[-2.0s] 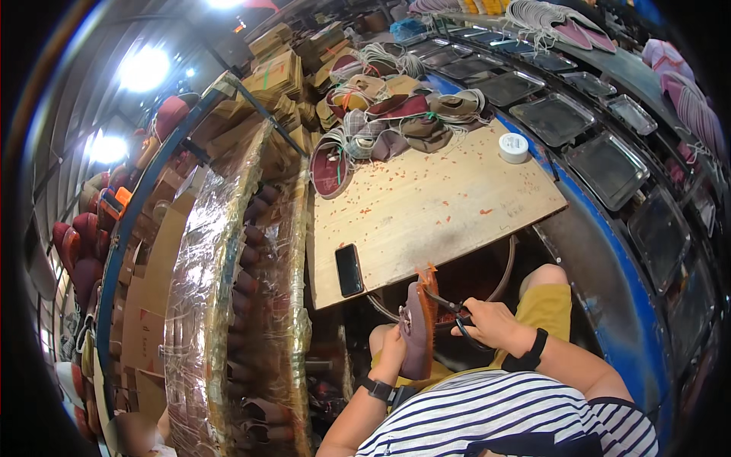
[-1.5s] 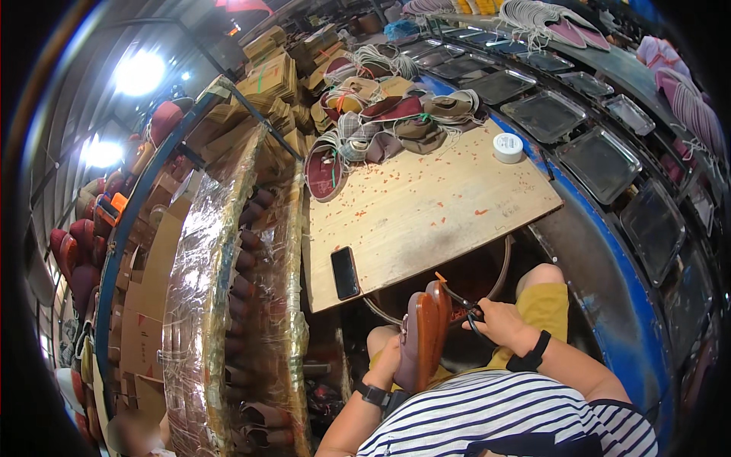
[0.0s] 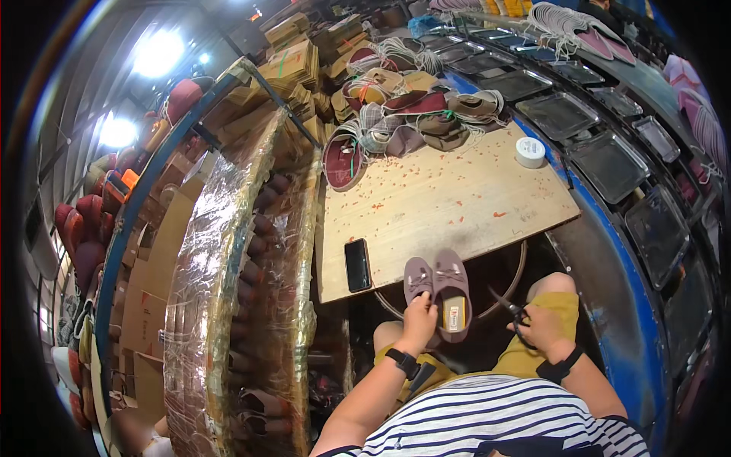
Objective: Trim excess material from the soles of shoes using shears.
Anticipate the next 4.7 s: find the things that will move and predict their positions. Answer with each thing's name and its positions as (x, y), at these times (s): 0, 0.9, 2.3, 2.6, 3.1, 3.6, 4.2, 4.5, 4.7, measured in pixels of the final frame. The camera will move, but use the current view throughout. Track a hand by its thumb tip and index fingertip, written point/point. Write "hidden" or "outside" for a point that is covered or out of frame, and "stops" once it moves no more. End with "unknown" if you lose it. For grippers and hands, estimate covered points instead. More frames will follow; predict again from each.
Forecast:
black-handled shears: (514, 312) (539, 286) (656, 311) (690, 372) (693, 378) (631, 300) (471, 337) (493, 323) (512, 304)
pair of mauve loafers: (440, 295) (341, 218) (291, 190) stops
pair of mauve loafers: hidden hidden (699, 364) (699, 364) (698, 358) (637, 264) (467, 285) (466, 284) (464, 290)
left hand: (434, 303)/(430, 294) (348, 259)/(335, 258) (424, 337)/(428, 324) unknown
right hand: (510, 327)/(527, 319) (540, 298)/(552, 291) (655, 318)/(657, 310) (691, 376)/(692, 376) (684, 387)/(690, 382) (629, 307)/(637, 301) (482, 338)/(484, 332) (498, 333)/(501, 321) (508, 321)/(520, 306)

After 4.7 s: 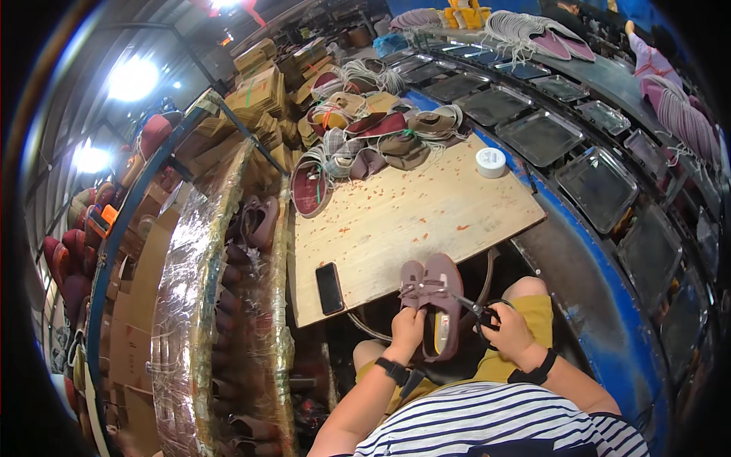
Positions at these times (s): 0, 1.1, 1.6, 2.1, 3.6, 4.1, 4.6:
black-handled shears: (480, 312) (458, 317) (456, 351) (448, 361) (511, 307) (511, 307) (505, 308)
pair of mauve loafers: (432, 304) (412, 343) (384, 324) (389, 326) (248, 177) (206, 180) (206, 180)
left hand: (423, 310)/(417, 318) (393, 338)/(408, 340) (376, 336)/(389, 338) (381, 329)/(393, 333) (267, 209)/(246, 214) (328, 271)/(328, 275) (407, 352)/(411, 338)
right hand: (478, 329)/(488, 313) (453, 332)/(474, 324) (455, 369)/(470, 348) (448, 378)/(463, 357) (513, 318)/(526, 313) (512, 318)/(523, 312) (507, 320)/(520, 315)

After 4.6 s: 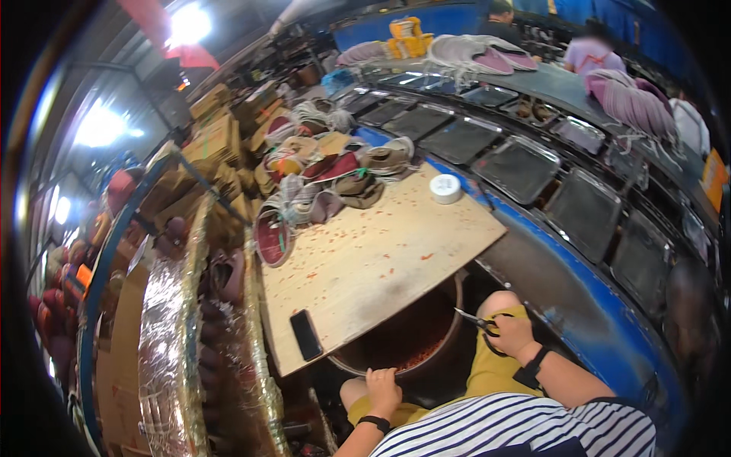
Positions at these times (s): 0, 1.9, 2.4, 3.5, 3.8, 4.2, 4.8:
black-handled shears: (481, 323) hidden (678, 325) (683, 298) (673, 298) (680, 278) (475, 310)
pair of brown loafers: (691, 311) (691, 311) (678, 287) (676, 281) (663, 284) (664, 264) (441, 314)
left hand: (395, 383)/(395, 370) (387, 384)/(388, 373) (387, 384)/(388, 373) (389, 384)/(390, 373) (389, 385)/(389, 374) (393, 382)/(395, 371) (418, 366)/(421, 359)
right hand: (485, 334)/(497, 327) (677, 322)/(675, 329) (677, 333)/(682, 321) (682, 301)/(683, 298) (670, 307)/(672, 302) (681, 278)/(684, 272) (469, 318)/(474, 308)

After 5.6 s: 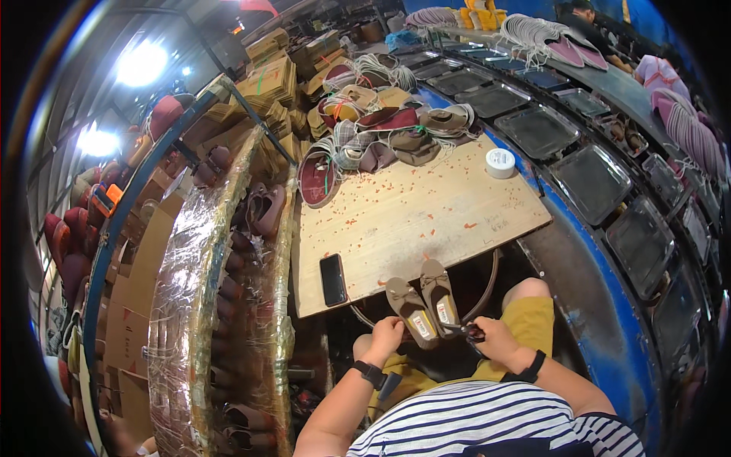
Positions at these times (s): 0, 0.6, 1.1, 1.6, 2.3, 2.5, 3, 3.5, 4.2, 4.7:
black-handled shears: (467, 330) (511, 325) (523, 324) (512, 314) (461, 334) (464, 330) (461, 330) (469, 322) (465, 341) (465, 349)
pair of brown loafers: (424, 303) (425, 299) (453, 292) (452, 295) (405, 330) (408, 334) (412, 337) (420, 342) (397, 321) (396, 320)
left hand: (399, 319)/(401, 323) (408, 307)/(402, 309) (453, 297)/(446, 295) (454, 298)/(444, 302) (385, 338)/(388, 335) (396, 341)/(402, 335) (402, 341)/(410, 332) (408, 339)/(417, 335) (384, 326)/(397, 330) (386, 326)/(394, 321)
right hand: (469, 339)/(471, 329) (512, 336)/(517, 327) (524, 337)/(530, 327) (514, 329)/(522, 317) (458, 356)/(474, 338) (457, 350)/(474, 338) (454, 348)/(472, 336) (463, 337)/(482, 330) (464, 360)/(481, 341) (466, 367)/(484, 348)

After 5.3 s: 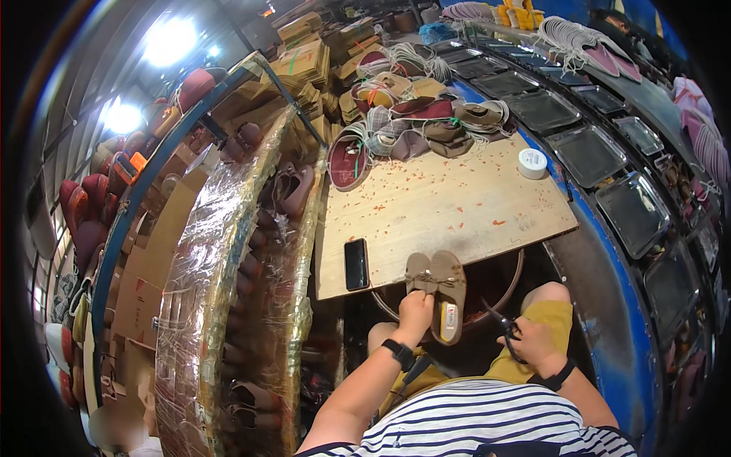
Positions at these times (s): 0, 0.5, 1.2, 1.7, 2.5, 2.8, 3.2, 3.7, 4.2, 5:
black-handled shears: (506, 326) (544, 303) (548, 305) (554, 303) (551, 301) (551, 301) (549, 302) (542, 306) (543, 308) (694, 315)
pair of brown loafers: (437, 292) (448, 302) (281, 299) hidden hidden hidden hidden hidden hidden hidden
pair of mauve loafers: hidden hidden hidden hidden hidden hidden hidden (693, 349) (693, 349) (687, 327)
left hand: (430, 295)/(426, 301) (460, 346)/(446, 337) (303, 315)/(288, 325) (228, 383)/(212, 378) (225, 391)/(215, 385) (221, 441)/(214, 438) (227, 432)/(222, 431) (331, 318)/(334, 309) (423, 342)/(428, 323) (416, 342)/(421, 325)
right hand: (499, 342)/(517, 333) (542, 314)/(554, 311) (548, 314)/(558, 310) (553, 312)/(561, 305) (553, 309)/(560, 304) (554, 310)/(560, 304) (553, 313)/(560, 308) (540, 316)/(552, 315) (539, 323)/(548, 315) (694, 313)/(697, 315)

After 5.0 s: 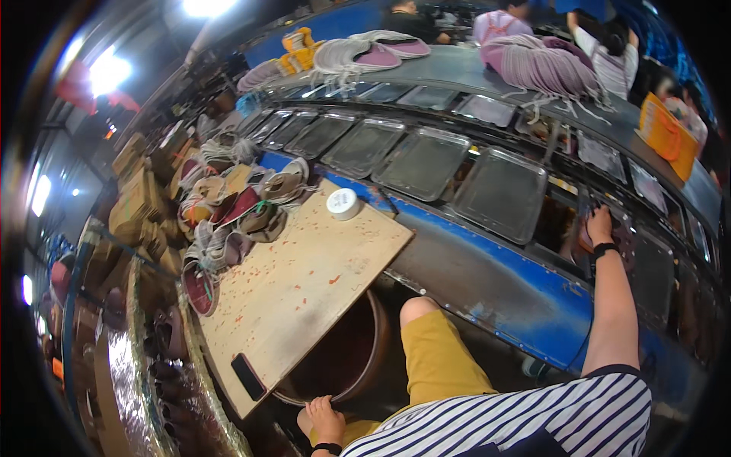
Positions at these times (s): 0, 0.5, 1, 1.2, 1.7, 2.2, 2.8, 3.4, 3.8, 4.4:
black-handled shears: (592, 213) (586, 213) (359, 381) (346, 412) (360, 366) (330, 386) (351, 377) (368, 396) (365, 407) (346, 375)
pair of mauve loafers: (589, 231) (576, 226) (314, 346) (314, 368) (320, 366) (314, 404) (318, 414) (294, 404) (300, 407) (318, 416)
left hand: (335, 413)/(328, 398) (340, 410)/(334, 396) (332, 396)/(331, 392) (325, 398)/(322, 393) (332, 366)/(328, 376) (317, 412)/(321, 403) (318, 410)/(318, 404) (291, 405)/(297, 398) (300, 405)/(305, 398) (325, 415)/(321, 408)
right hand: (590, 211)/(595, 209) (583, 217)/(588, 207) (364, 364)/(363, 360) (355, 401)/(352, 399) (375, 378)/(372, 362) (337, 406)/(342, 380) (351, 393)/(368, 374) (376, 412)/(387, 389) (373, 423)/(383, 398) (347, 391)/(364, 372)

